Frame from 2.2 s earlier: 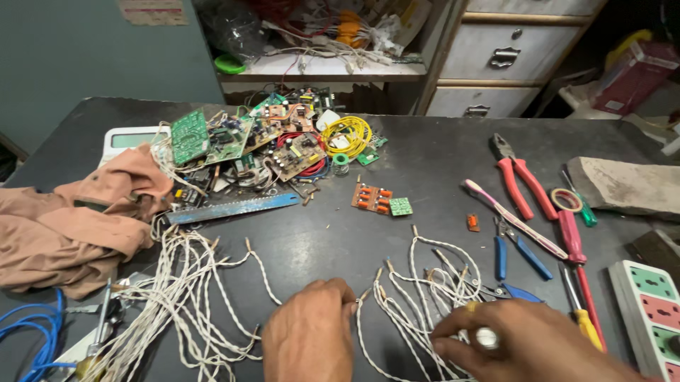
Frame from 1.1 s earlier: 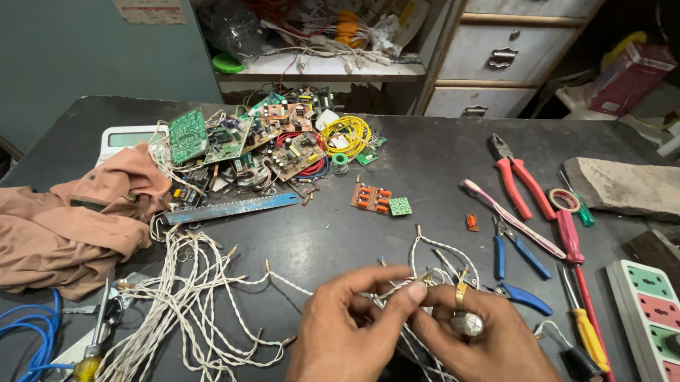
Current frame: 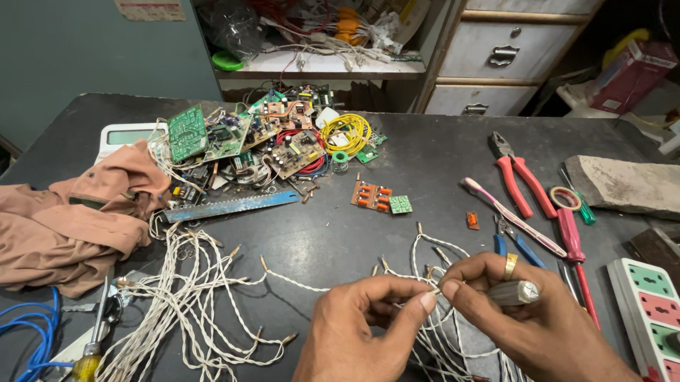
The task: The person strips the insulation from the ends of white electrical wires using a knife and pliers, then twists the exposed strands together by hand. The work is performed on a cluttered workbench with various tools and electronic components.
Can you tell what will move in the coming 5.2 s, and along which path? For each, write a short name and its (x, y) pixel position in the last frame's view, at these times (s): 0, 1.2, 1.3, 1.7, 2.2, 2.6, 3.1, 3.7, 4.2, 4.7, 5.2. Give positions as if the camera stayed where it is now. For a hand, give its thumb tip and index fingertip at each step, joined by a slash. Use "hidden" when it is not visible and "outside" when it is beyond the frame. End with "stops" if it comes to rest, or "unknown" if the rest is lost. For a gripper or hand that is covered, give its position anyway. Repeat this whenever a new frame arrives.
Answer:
clear-handled tester screwdriver: (508, 294) (505, 287) (504, 287) (505, 288) (502, 293) (500, 292) (547, 272) (540, 294) (539, 297) (535, 298) (521, 306)
left hand: (426, 301)/(427, 292) (427, 298)/(420, 296) (423, 302)/(420, 302) (426, 304)/(419, 294) (431, 296)/(425, 290) (433, 296)/(432, 291) (410, 289)/(414, 285) (396, 279)/(406, 287) (397, 280)/(408, 292) stops
right hand: (459, 297)/(460, 289) (461, 284)/(458, 283) (464, 288)/(463, 282) (461, 285)/(461, 281) (455, 290)/(449, 286) (457, 287)/(458, 285) (635, 250)/(562, 264) (640, 273)/(577, 302) (629, 279)/(565, 299) (617, 269)/(569, 312) (607, 289)/(553, 315)

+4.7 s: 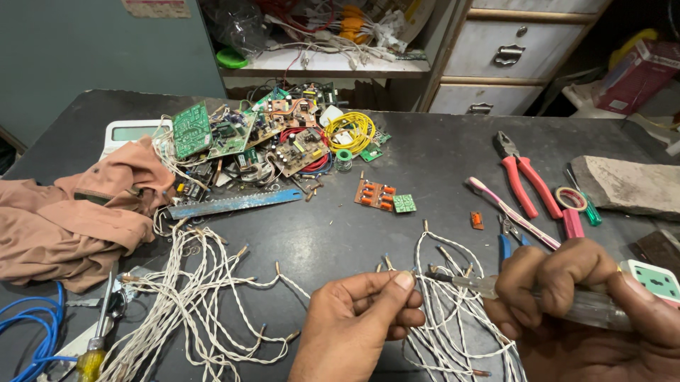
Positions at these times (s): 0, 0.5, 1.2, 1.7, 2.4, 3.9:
clear-handled tester screwdriver: (540, 297) (525, 305) (507, 317) (496, 315) (511, 305) (502, 313)
left hand: (403, 279)/(414, 290) (401, 278)/(412, 291) (399, 280)/(408, 284) (405, 277)/(408, 280) (413, 285)/(405, 275) (414, 276)/(411, 284)
right hand: (623, 268)/(574, 311) (613, 288)/(557, 314) (583, 305)/(530, 333) (571, 308)/(519, 326) (580, 280)/(527, 305) (579, 295)/(527, 318)

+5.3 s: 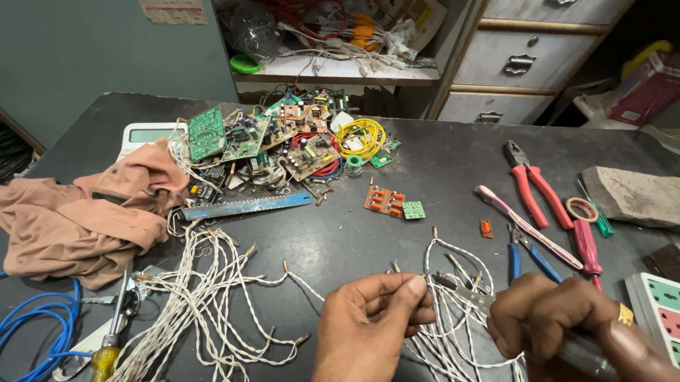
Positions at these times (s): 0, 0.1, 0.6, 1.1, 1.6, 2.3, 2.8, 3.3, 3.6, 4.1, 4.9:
clear-handled tester screwdriver: (526, 327) (524, 329) (545, 325) (546, 328) (542, 326) (551, 323) (549, 325) (548, 325) (547, 325) (552, 322) (520, 313)
left hand: (416, 284)/(425, 287) (417, 284)/(425, 286) (410, 274)/(416, 283) (414, 284)/(423, 286) (415, 285)/(426, 290) (418, 286)/(426, 292) (419, 287)/(427, 294) (420, 288)/(427, 293) (420, 288)/(430, 295) (420, 288)/(428, 294) (433, 302)/(442, 302)
right hand: (617, 308)/(552, 341) (610, 309)/(551, 339) (654, 308)/(585, 332) (641, 304)/(572, 355) (633, 318)/(570, 353) (646, 297)/(585, 328) (636, 304)/(575, 336) (641, 301)/(581, 331) (637, 299)/(583, 342) (640, 291)/(588, 329) (469, 304)/(457, 289)

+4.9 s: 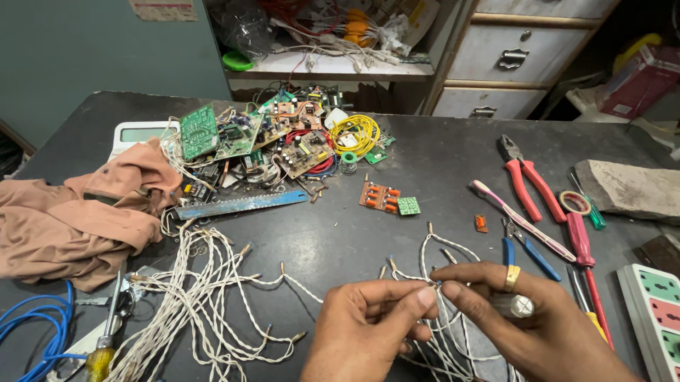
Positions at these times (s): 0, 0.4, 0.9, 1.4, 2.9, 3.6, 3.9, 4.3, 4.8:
white twisted wire light string: (438, 303) (437, 304) (434, 304) (436, 303) (418, 315) (416, 320) (421, 320) stops
clear-handled tester screwdriver: (510, 306) (513, 303) (517, 303) (510, 306) (503, 251) (488, 246) stops
left hand: (424, 297)/(434, 296) (423, 306)/(427, 296) (419, 300)/(422, 293) (420, 297)/(423, 286) (401, 309)/(396, 307) (412, 311)/(407, 303) (413, 314)/(404, 299) (415, 315)/(409, 303) (418, 315)/(412, 309)
right hand: (460, 298)/(448, 283) (459, 294)/(450, 289) (461, 297)/(454, 285) (459, 290)/(457, 297) (501, 274)/(497, 251) (432, 332)/(421, 303) (434, 331)/(430, 307) (438, 332)/(434, 310) (434, 337)/(430, 310)

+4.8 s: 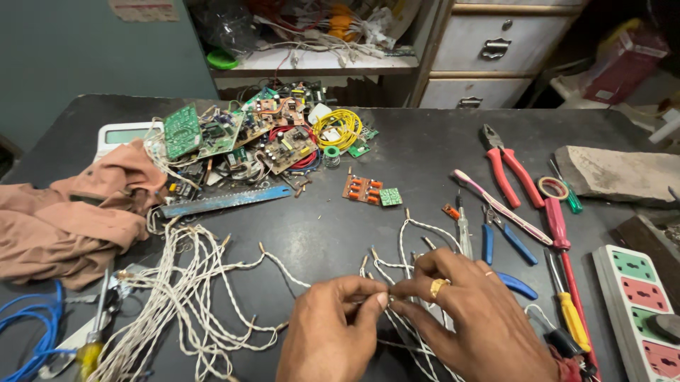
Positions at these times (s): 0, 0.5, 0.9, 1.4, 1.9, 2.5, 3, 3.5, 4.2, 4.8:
white twisted wire light string: (391, 302) (394, 307) (388, 320) (370, 306) (363, 287) (374, 291) (376, 288) (383, 287) (392, 289) (392, 290)
left hand: (384, 295)/(380, 290) (379, 300)/(375, 289) (378, 312)/(375, 307) (344, 298)/(339, 292) (355, 277)/(354, 278) (367, 278)/(362, 277) (372, 270)/(372, 268) (377, 273)/(375, 272) (385, 278)/(378, 284) (385, 277)/(380, 283)
right hand: (400, 315)/(396, 289) (403, 310)/(395, 291) (406, 326)/(394, 310) (457, 277)/(453, 266) (377, 295)/(369, 280) (390, 287)/(388, 283) (385, 299)/(384, 284) (391, 292)/(387, 283) (400, 289)/(400, 282) (394, 285)/(398, 274)

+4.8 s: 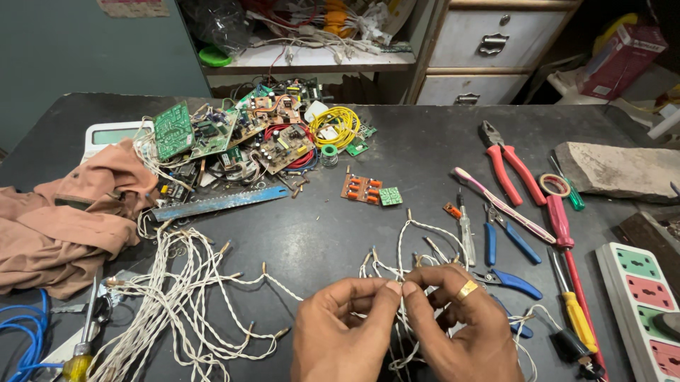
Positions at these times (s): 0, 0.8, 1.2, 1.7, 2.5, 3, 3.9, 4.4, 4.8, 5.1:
small blue-handled wire cutters: (504, 232) (504, 232) (504, 232) (504, 232) (504, 232) (504, 232) (504, 232) (507, 236) (508, 237) (530, 235)
left hand: (396, 282)/(391, 287) (398, 282)/(396, 282) (384, 273)/(384, 269) (388, 272)/(385, 277) (391, 274)/(385, 270) (382, 269)/(376, 267) (404, 284)/(380, 256) (404, 286)/(374, 258) (402, 288)/(382, 259) (394, 285)/(373, 255)
right hand: (405, 290)/(409, 279) (432, 281)/(428, 273) (438, 280)/(436, 268) (448, 268)/(436, 270) (432, 283)/(421, 273) (425, 289)/(417, 274) (419, 276)/(405, 269) (497, 240)/(520, 221) (498, 255)/(534, 226) (548, 233)/(511, 224)

